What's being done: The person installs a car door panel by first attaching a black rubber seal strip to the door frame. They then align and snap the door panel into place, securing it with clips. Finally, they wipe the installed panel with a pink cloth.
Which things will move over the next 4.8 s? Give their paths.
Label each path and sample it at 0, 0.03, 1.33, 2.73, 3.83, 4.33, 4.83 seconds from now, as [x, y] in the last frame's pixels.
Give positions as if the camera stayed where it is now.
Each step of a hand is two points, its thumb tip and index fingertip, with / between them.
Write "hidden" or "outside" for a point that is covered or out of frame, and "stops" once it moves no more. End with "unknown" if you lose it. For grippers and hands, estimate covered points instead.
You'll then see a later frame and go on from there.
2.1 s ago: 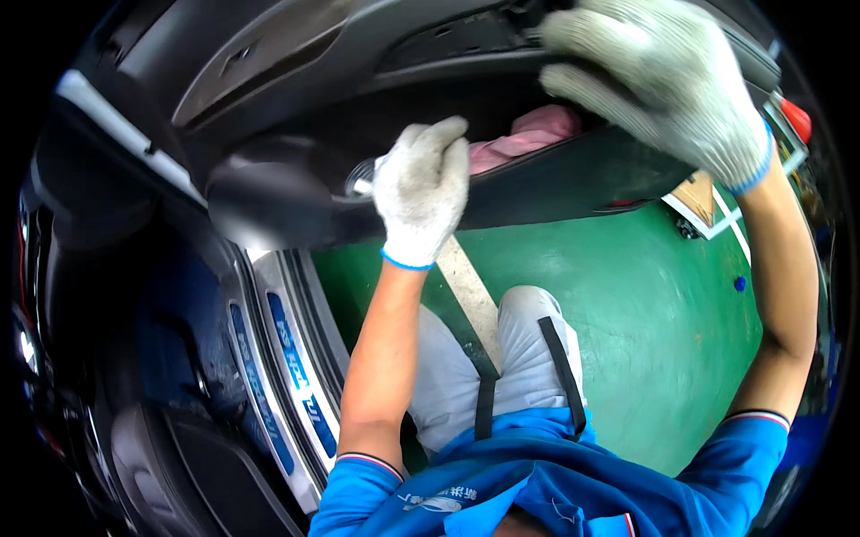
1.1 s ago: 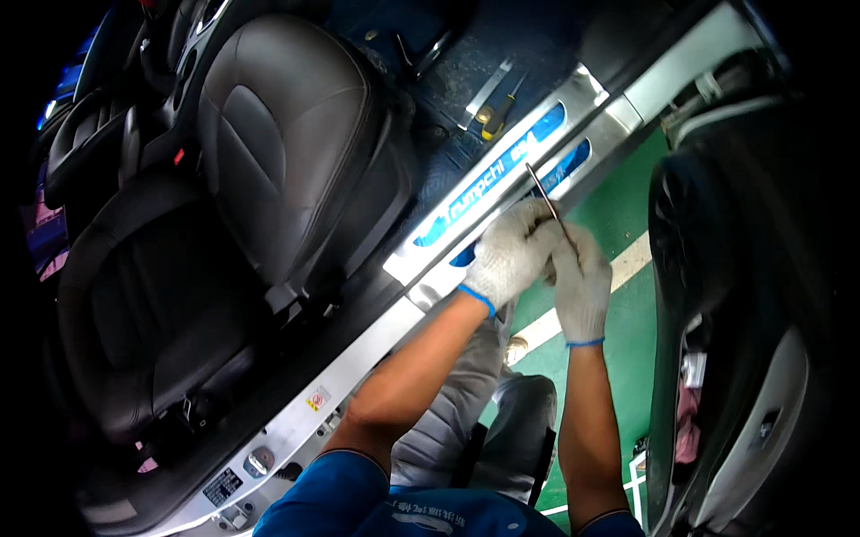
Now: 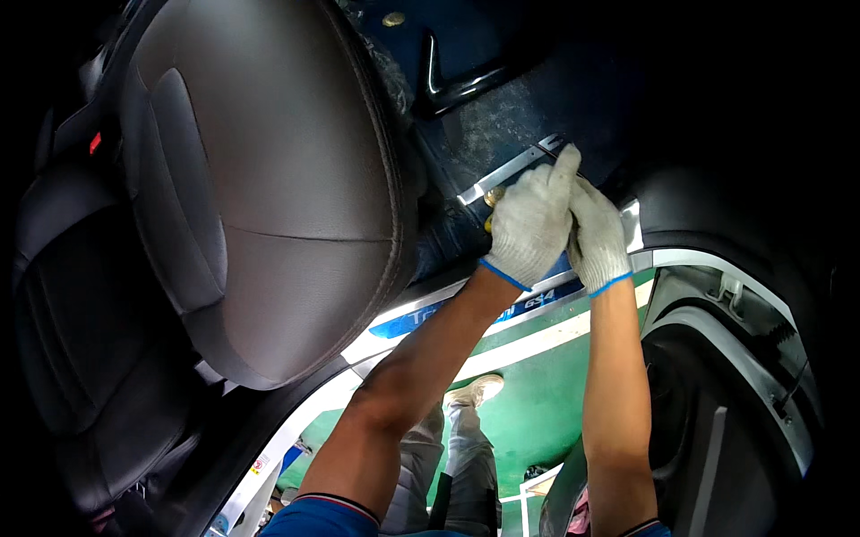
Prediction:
glossy black V-shaped door handle trim: [473, 83] [473, 83] [466, 379] [377, 525] [415, 518] [411, 512] [419, 506]
left hand: [562, 193]/[565, 153] [565, 193]/[568, 151] [478, 433]/[492, 403] outside/[401, 528] outside/[402, 510] outside/[400, 500] outside/[405, 507]
right hand: [570, 178]/[552, 174] [574, 182]/[557, 176] [553, 462]/[559, 442] outside/[466, 535] outside/[405, 534] [398, 536]/[396, 534] [397, 527]/[402, 523]

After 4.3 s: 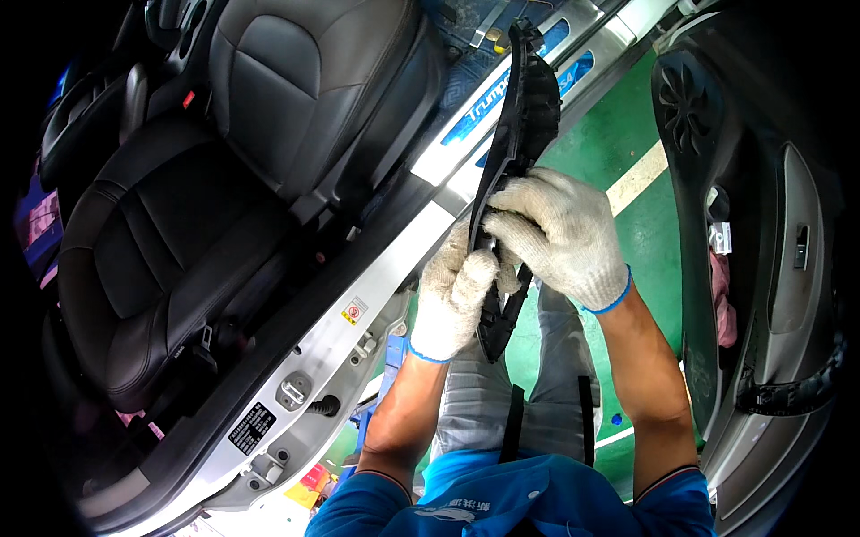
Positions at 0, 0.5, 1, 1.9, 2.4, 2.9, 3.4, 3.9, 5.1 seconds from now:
glossy black V-shaped door handle trim: [500, 172] [509, 178] [532, 183] [492, 117] [506, 34] [505, 38] [510, 64] stops
small dark metal clip: hidden hidden [489, 232] [644, 257] [664, 244] [658, 225] [672, 251] [729, 297] [826, 358]
left hand: [488, 262]/[499, 218] [485, 260]/[512, 245] [491, 255]/[507, 244] [514, 165]/[494, 144] [522, 61]/[490, 36] [521, 72]/[492, 41] [661, 259]/[676, 222] [721, 307]/[733, 281] [819, 360]/[829, 346]
right hand: [501, 232]/[496, 219] [498, 225]/[500, 208] [499, 240]/[502, 221] [638, 272]/[647, 245] [656, 256]/[669, 235] [652, 238]/[664, 221] [661, 263]/[675, 239] [692, 357]/[721, 340] [749, 414]/[763, 406]

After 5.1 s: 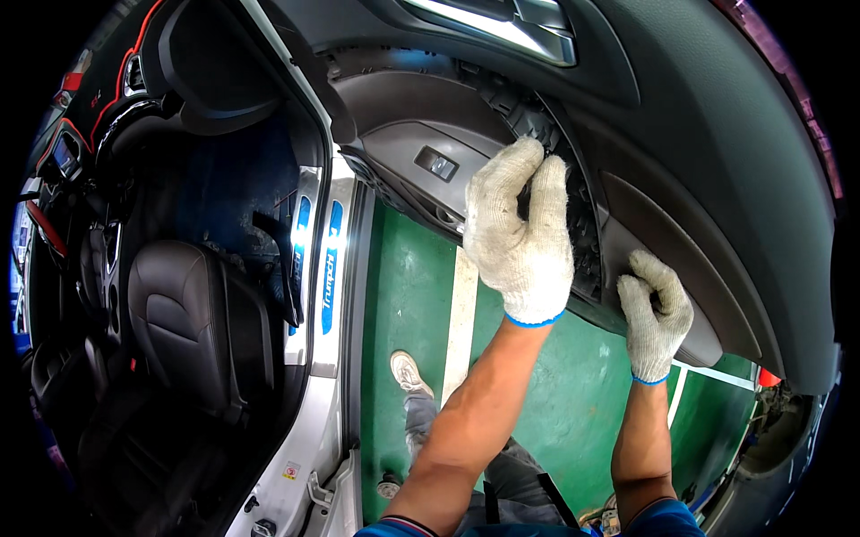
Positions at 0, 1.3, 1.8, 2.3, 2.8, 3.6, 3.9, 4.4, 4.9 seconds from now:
left hand: [549, 167]/[527, 146] [551, 170]/[540, 141] [546, 162]/[539, 138] [547, 152]/[544, 135] [547, 149]/[551, 134] [552, 161]/[536, 141] [553, 167]/[534, 141] [547, 170]/[532, 143] [545, 172]/[533, 140]
right hand: [627, 286]/[633, 262] [622, 285]/[629, 265] [622, 283]/[629, 266] [624, 279]/[631, 262] [632, 271]/[643, 248] [629, 280]/[635, 260] [626, 282]/[632, 262] [598, 263]/[599, 223] [598, 277]/[599, 225]

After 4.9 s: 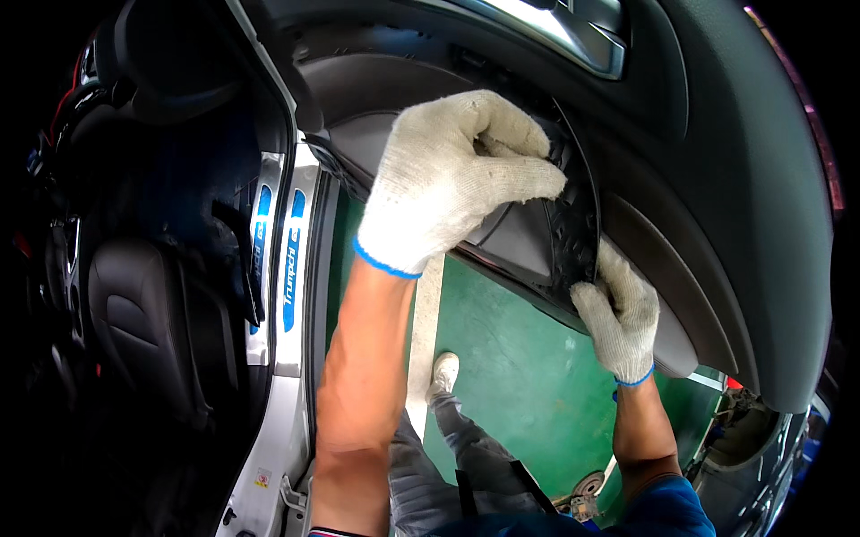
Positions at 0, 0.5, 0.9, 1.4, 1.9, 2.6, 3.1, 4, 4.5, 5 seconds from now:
small dark metal clip: hidden hidden hidden [487, 376] [489, 371] [502, 356] [518, 317] [507, 309] [520, 316] [530, 312]
left hand: [543, 185]/[531, 147] [545, 170]/[524, 148] [507, 243]/[486, 208] [479, 390]/[476, 369] [489, 378]/[485, 360] [499, 365]/[492, 343] [507, 329]/[516, 296] [493, 318]/[508, 293] [500, 312]/[522, 305] [511, 312]/[523, 291]
right hand: [583, 293]/[588, 239] [585, 297]/[597, 236] [637, 312]/[620, 271] [539, 338]/[488, 328] [540, 362]/[497, 321] [566, 389]/[531, 317] [549, 376]/[578, 307] [524, 353]/[543, 302] [532, 338]/[533, 307] [534, 325]/[537, 307]

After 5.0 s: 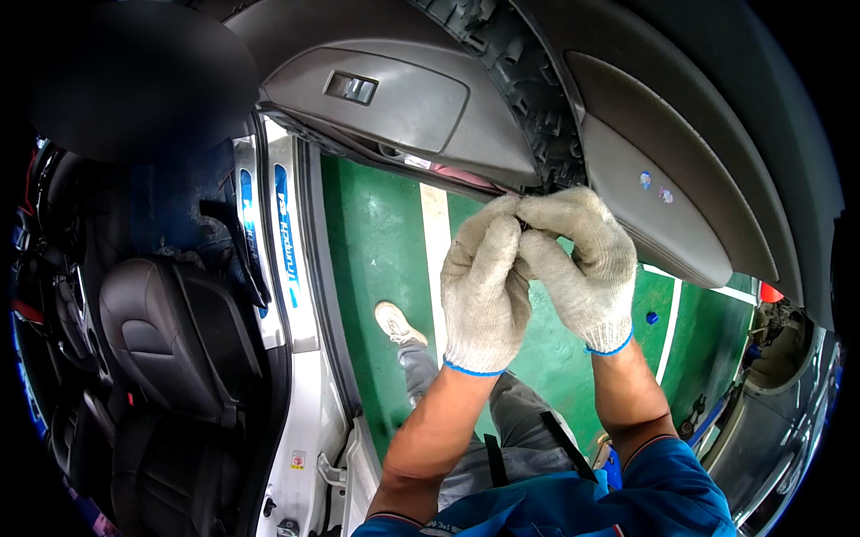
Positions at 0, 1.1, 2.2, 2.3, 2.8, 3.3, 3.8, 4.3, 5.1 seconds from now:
glossy black V-shaped door handle trim: [239, 239] [239, 239] [239, 239] [239, 239] [239, 239] [239, 239] [225, 225] [229, 223] [314, 194]
small dark metal clip: [521, 223] [551, 142] hidden hidden hidden hidden hidden hidden hidden
left hand: [499, 226]/[510, 200] [529, 142]/[523, 140] [537, 133]/[521, 139] [536, 132]/[519, 134] [532, 143]/[511, 137] [496, 160]/[481, 157] [244, 237]/[230, 247] [253, 250]/[245, 254] [479, 285]/[426, 256]
right hand: [530, 238]/[527, 214] [600, 183]/[606, 147] [583, 189]/[583, 148] [582, 196]/[582, 148] [576, 201]/[580, 143] [584, 204]/[590, 138] [662, 173]/[663, 134] [685, 186]/[690, 160] [503, 324]/[523, 263]

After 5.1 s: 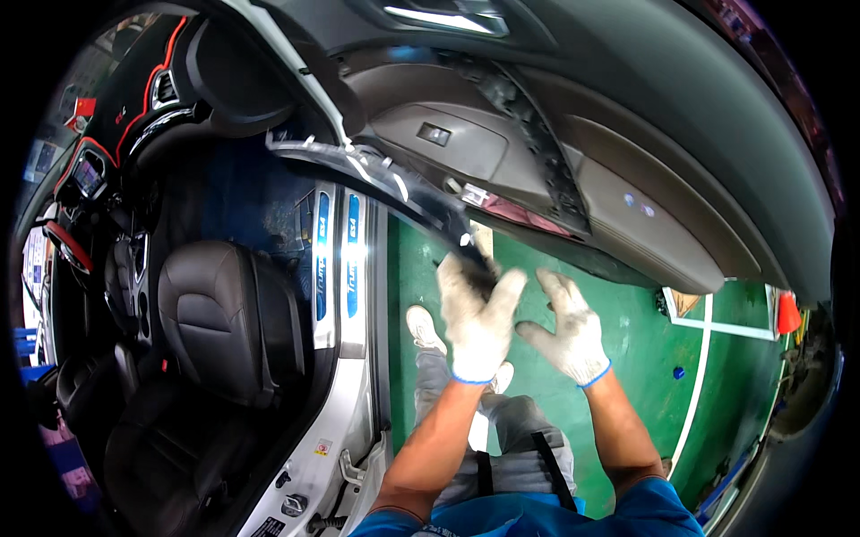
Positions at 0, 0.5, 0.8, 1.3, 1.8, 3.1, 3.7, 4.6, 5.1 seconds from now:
glossy black V-shaped door handle trim: [403, 199] [519, 151] [521, 148] [517, 226] [506, 135] [547, 137] [566, 143] [562, 136] [571, 135]
left hand: [509, 272]/[474, 252] [592, 253]/[552, 227] [589, 248]/[555, 208] [552, 241]/[523, 219] [523, 134]/[495, 122] [568, 113]/[501, 89] [486, 190]/[478, 166] [515, 215]/[521, 217] [519, 208]/[522, 215]
right hand: [527, 318]/[543, 268] [635, 280]/[650, 251] [653, 248]/[665, 225] [643, 237]/[662, 220] [639, 244]/[656, 229] [577, 216]/[612, 193] [552, 194]/[591, 152] [570, 228]/[601, 179] [588, 228]/[619, 182]

